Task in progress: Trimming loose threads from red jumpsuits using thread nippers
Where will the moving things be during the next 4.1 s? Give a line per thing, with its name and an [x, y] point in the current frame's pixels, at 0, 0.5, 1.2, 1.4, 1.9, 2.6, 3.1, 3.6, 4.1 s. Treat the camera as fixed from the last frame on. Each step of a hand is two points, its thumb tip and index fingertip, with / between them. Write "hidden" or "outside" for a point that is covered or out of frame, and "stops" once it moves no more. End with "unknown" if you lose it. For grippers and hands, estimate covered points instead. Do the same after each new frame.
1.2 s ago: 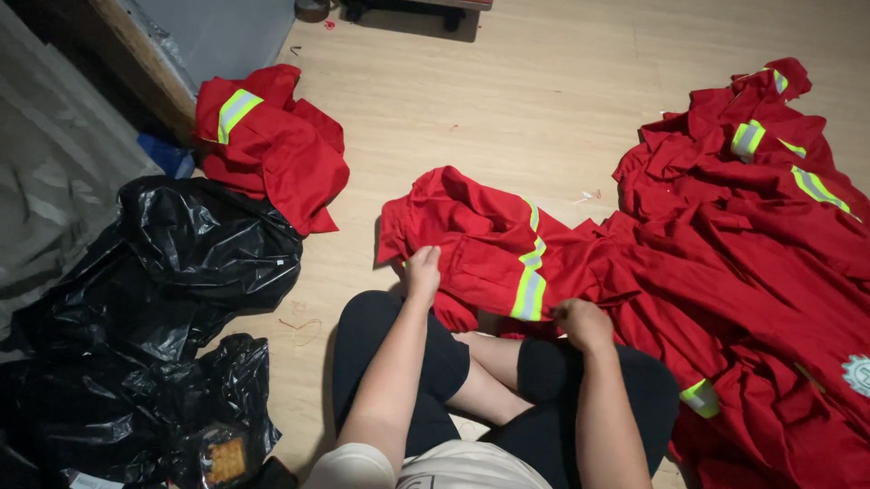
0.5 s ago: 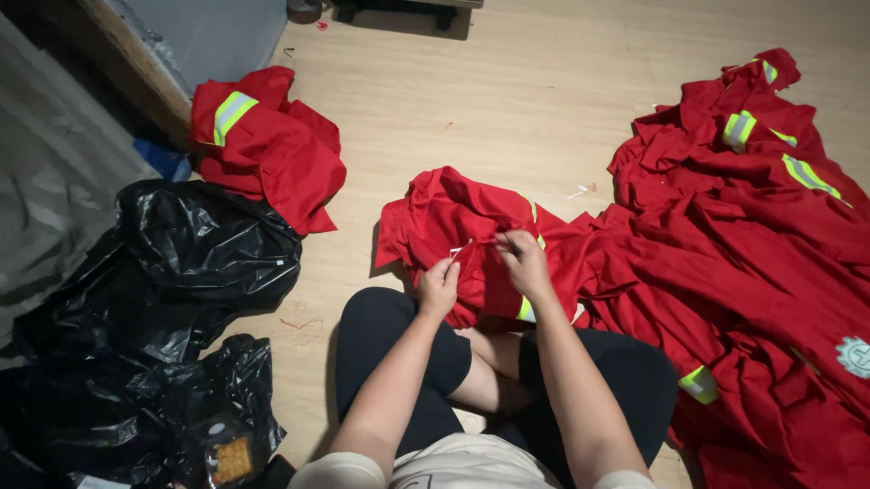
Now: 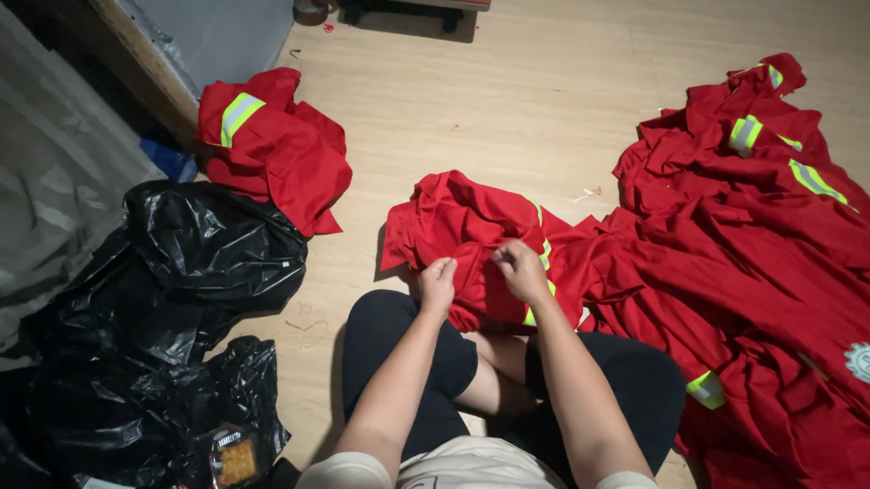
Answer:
red jumpsuit with reflective stripe and white logo: [487, 247] [488, 247] [489, 247] [494, 243] [496, 248] [506, 250] [496, 247] [500, 253] [500, 254]
black thread nippers: [499, 254] [502, 255] [522, 271] [554, 264] [555, 272] [599, 282] [554, 263] hidden hidden
left hand: [454, 259]/[455, 258] [457, 262]/[459, 260] [493, 309]/[491, 294] [487, 303]/[481, 294] [487, 265]/[474, 292] [431, 249]/[428, 254] [511, 287]/[503, 290] [462, 248]/[467, 262] [467, 257]/[464, 273]
right hand: [494, 256]/[497, 256] [496, 257]/[498, 261] [504, 270]/[512, 272] [534, 261]/[539, 262] [536, 268]/[540, 270] [580, 267]/[583, 269] [538, 256]/[534, 256] [484, 320]/[500, 283] [485, 293]/[483, 290]

